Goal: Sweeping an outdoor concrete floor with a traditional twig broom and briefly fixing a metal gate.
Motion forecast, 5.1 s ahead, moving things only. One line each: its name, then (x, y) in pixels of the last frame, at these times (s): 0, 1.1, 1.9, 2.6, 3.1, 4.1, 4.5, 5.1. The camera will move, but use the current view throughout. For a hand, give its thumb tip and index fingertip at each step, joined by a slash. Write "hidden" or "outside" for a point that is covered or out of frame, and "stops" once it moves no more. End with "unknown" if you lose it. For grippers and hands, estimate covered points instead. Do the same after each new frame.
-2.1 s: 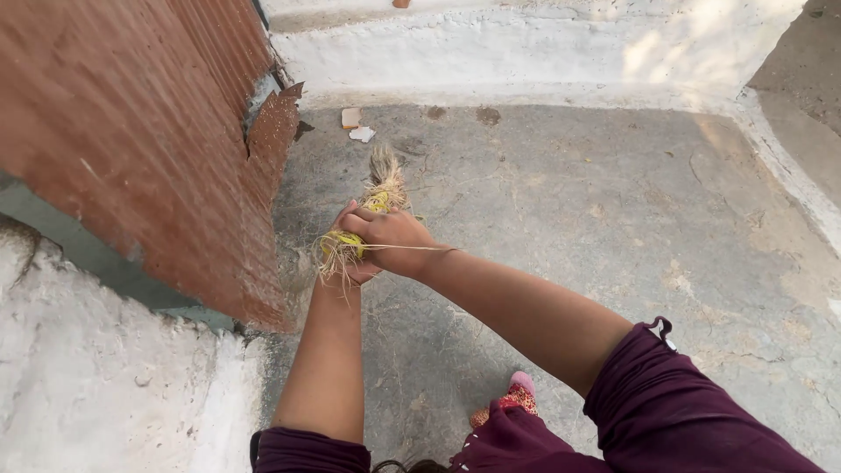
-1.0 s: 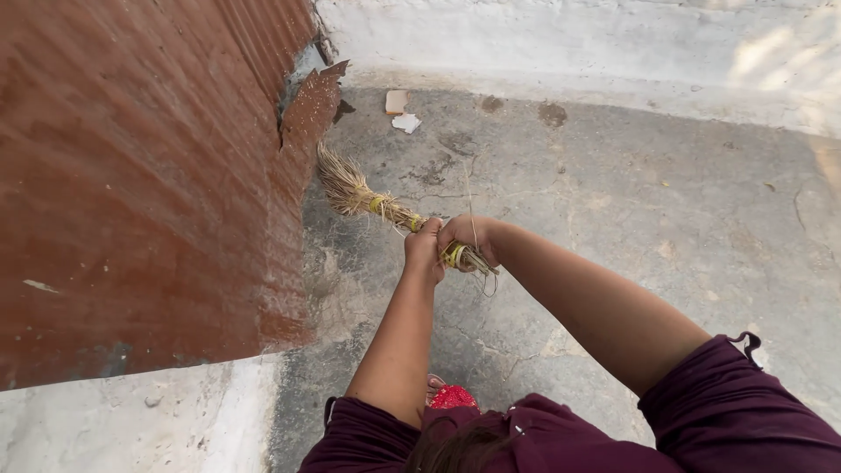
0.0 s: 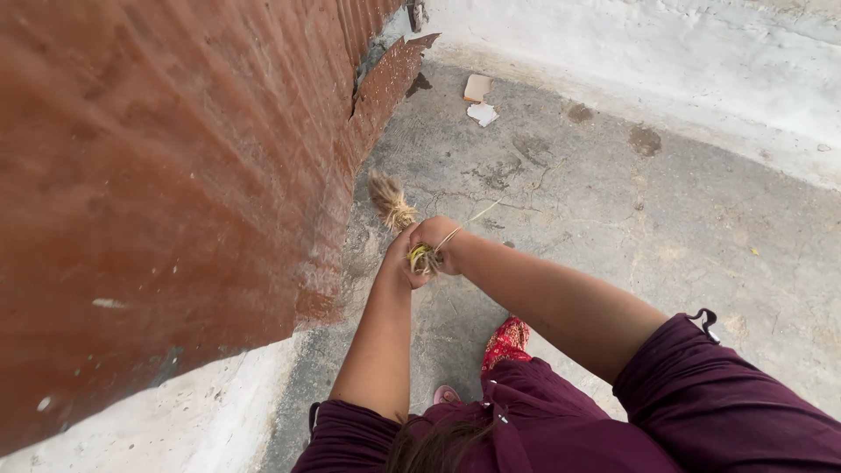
twig broom with yellow binding: (402, 221) (417, 210) (428, 216) (420, 167) (435, 137) (452, 74) (438, 59) (444, 61)
torn small cardboard box: (477, 88) (477, 88) (477, 88) (477, 88) (477, 88) (598, 71) (609, 80) (609, 80)
left hand: (418, 222)/(428, 229) (437, 231)/(446, 234) (454, 236)/(459, 242) (435, 184)/(440, 191) (430, 170)/(430, 178) (458, 106)/(454, 114) (445, 95)/(437, 104) (448, 92)/(442, 97)
right hand: (412, 250)/(409, 249) (445, 229)/(434, 224) (463, 234)/(455, 226) (431, 180)/(428, 181) (416, 160)/(419, 156) (452, 91)/(452, 90) (443, 72)/(443, 71) (442, 73)/(451, 76)

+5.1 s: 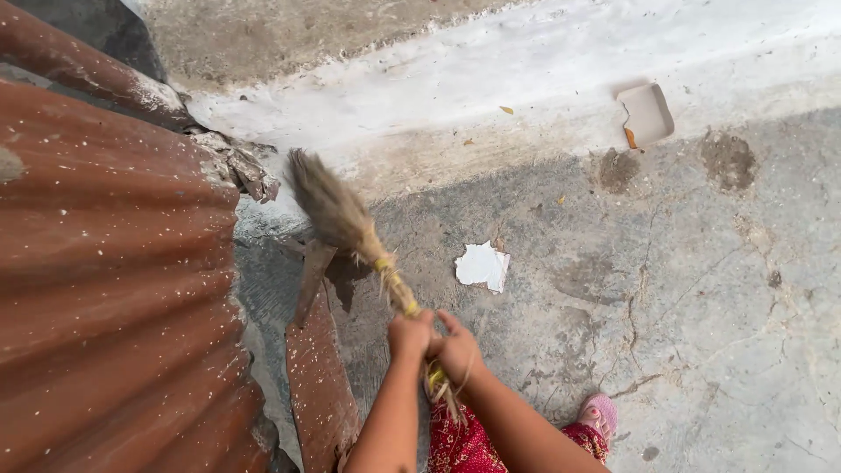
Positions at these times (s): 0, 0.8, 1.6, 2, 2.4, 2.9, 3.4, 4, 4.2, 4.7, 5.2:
twig broom with yellow binding: (386, 271) (482, 248) (516, 129) (403, 193) outside (647, 162) (586, 184) (544, 206) (604, 196) (481, 303) (556, 258)
left hand: (429, 314)/(419, 319) (489, 309)/(477, 304) (518, 223)/(501, 216) (447, 259)/(424, 264) (774, 231)/(740, 200) (648, 278)/(618, 259) (623, 288)/(594, 271) (592, 316)/(562, 288) (605, 315)/(578, 285) (517, 345)/(500, 340) (566, 328)/(551, 317)
right hand: (428, 354)/(431, 317) (478, 345)/(482, 314) (516, 283)/(504, 232) (470, 331)/(438, 280) (767, 262)/(775, 210) (640, 337)/(630, 282) (622, 350)/(604, 289) (585, 375)/(569, 317) (585, 364)/(584, 310) (546, 397)/(522, 359) (578, 378)/(574, 331)

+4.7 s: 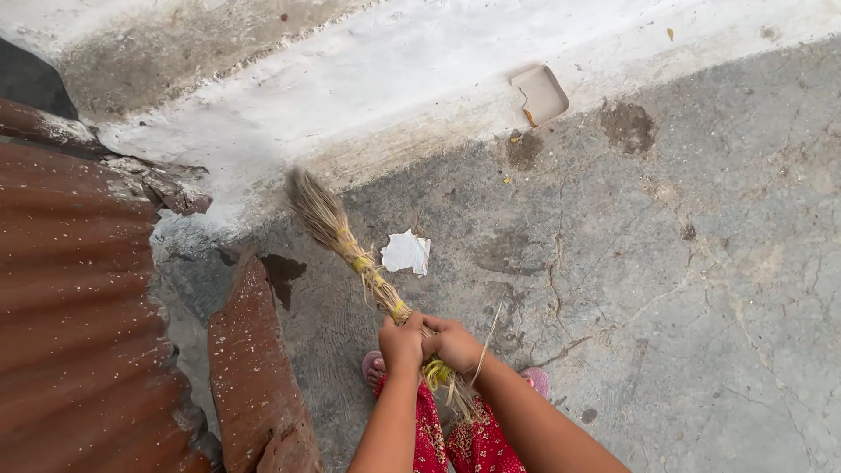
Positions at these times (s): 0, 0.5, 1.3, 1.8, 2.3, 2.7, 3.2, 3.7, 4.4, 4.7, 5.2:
twig broom with yellow binding: (372, 277) (436, 228) (476, 248) (455, 220) (396, 200) (562, 142) (600, 113) (640, 117) (617, 149) (650, 140) (648, 177)
torn small cardboard box: (539, 93) (539, 93) (539, 93) (539, 93) (539, 93) (587, 85) (836, 184) stops
white paper scrap: (406, 252) (406, 252) (659, 154) (777, 176) stops
left hand: (416, 313)/(405, 312) (458, 292)/(451, 286) (505, 303)/(486, 296) (471, 280)/(457, 273) (434, 226)/(439, 233) (573, 181)/(570, 190) (617, 158)/(597, 157) (634, 183)/(624, 176) (588, 197)/(579, 191) (607, 195)/(612, 191) (597, 213)/(598, 209)
right hand: (425, 352)/(409, 323) (452, 331)/(455, 292) (491, 332)/(486, 313) (453, 308)/(449, 288) (429, 244)/(425, 241) (558, 182)/(556, 168) (595, 173)/(598, 159) (627, 175)/(633, 163) (593, 176)/(593, 171) (608, 180)/(625, 174) (600, 214)/(615, 205)

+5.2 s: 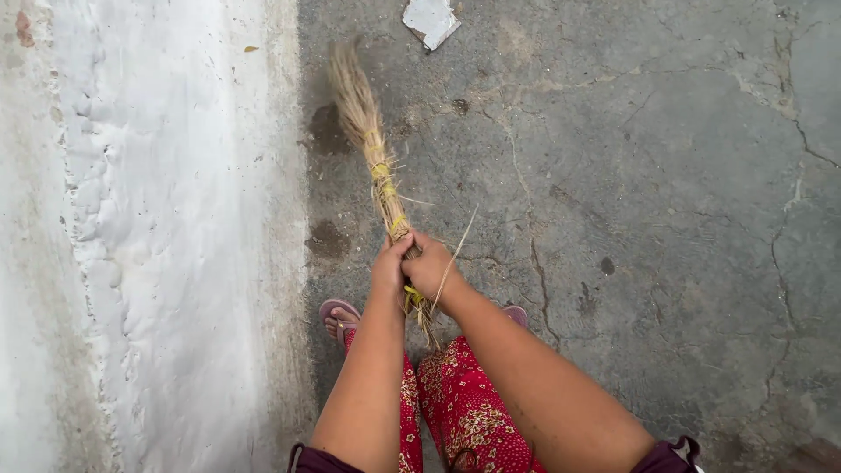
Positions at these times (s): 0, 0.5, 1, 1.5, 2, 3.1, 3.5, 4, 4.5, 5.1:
twig broom with yellow binding: (384, 184) (412, 207) (423, 268) (439, 188) (451, 109) (514, 263) (565, 340) (539, 317) outside (581, 426)
left hand: (406, 237)/(404, 224) (435, 225)/(445, 228) (444, 282)/(456, 278) (471, 217)/(473, 213) (431, 182)/(442, 179) (461, 282)/(452, 284) (480, 343)/(485, 322) (480, 353)/(481, 353) (473, 460)/(464, 457) (481, 428)/(477, 426)
right hand: (404, 263)/(401, 235) (439, 248)/(432, 237) (460, 308)/(448, 290) (478, 244)/(464, 221) (415, 207)/(451, 179) (451, 270)/(445, 266) (478, 326)/(482, 325) (471, 345)/(472, 338) (480, 454)/(483, 446) (477, 416)/(482, 411)

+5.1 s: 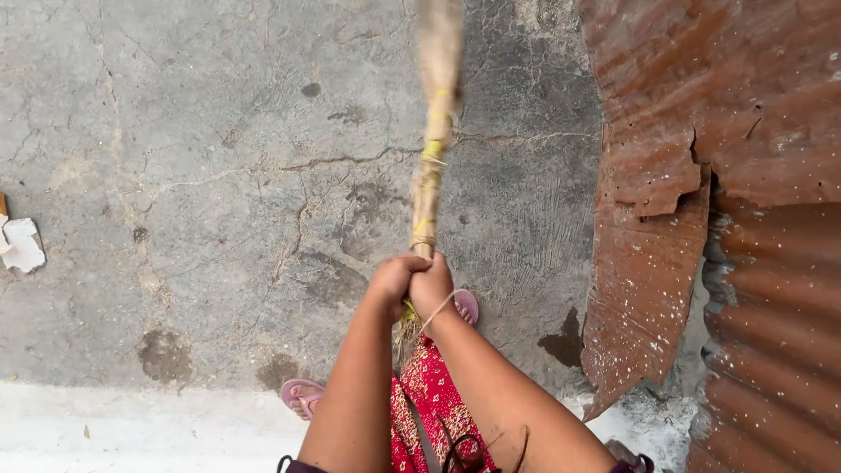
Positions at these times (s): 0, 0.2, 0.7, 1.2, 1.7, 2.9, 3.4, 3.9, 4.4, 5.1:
twig broom with yellow binding: (434, 151) (474, 228) (271, 243) (169, 335) (287, 244) (189, 34) (68, 41) outside outside outside
left hand: (424, 261)/(429, 262) (427, 303)/(428, 309) (277, 329)/(290, 331) (147, 413)/(162, 418) (258, 321)/(266, 316) (232, 120)/(241, 121) (103, 104)/(125, 106) (42, 48)/(69, 57) outside (38, 7)/(56, 26)
right hand: (408, 266)/(410, 257) (411, 303)/(413, 300) (263, 348)/(261, 338) (146, 423)/(147, 422) (257, 317)/(252, 320) (217, 121)/(226, 132) (100, 116)/(103, 127) (41, 66)/(52, 77) outside (44, 39)/(44, 55)

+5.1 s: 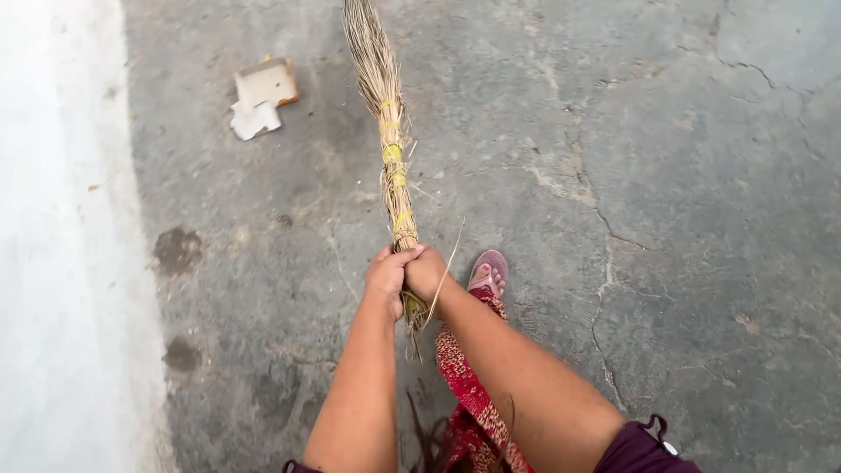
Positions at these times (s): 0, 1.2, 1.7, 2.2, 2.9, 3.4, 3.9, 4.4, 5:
twig broom with yellow binding: (393, 158) (458, 139) (429, 99) (390, 195) (315, 206) (253, 230) (276, 43) outside (343, 48)
left hand: (420, 246)/(415, 241) (507, 122)/(521, 121) (490, 109)/(502, 119) (443, 173)/(456, 176) (382, 195)/(392, 197) (323, 213)/(336, 215) (353, 64)/(360, 75) (351, 24)/(361, 33) (407, 65)/(418, 70)
right hand: (393, 260)/(380, 258) (558, 138)/(551, 146) (513, 136)/(507, 135) (463, 189)/(468, 194) (379, 221)/(380, 227) (320, 237)/(323, 244) (334, 79)/(335, 85) (331, 40)/(328, 49) (387, 74)/(383, 82)

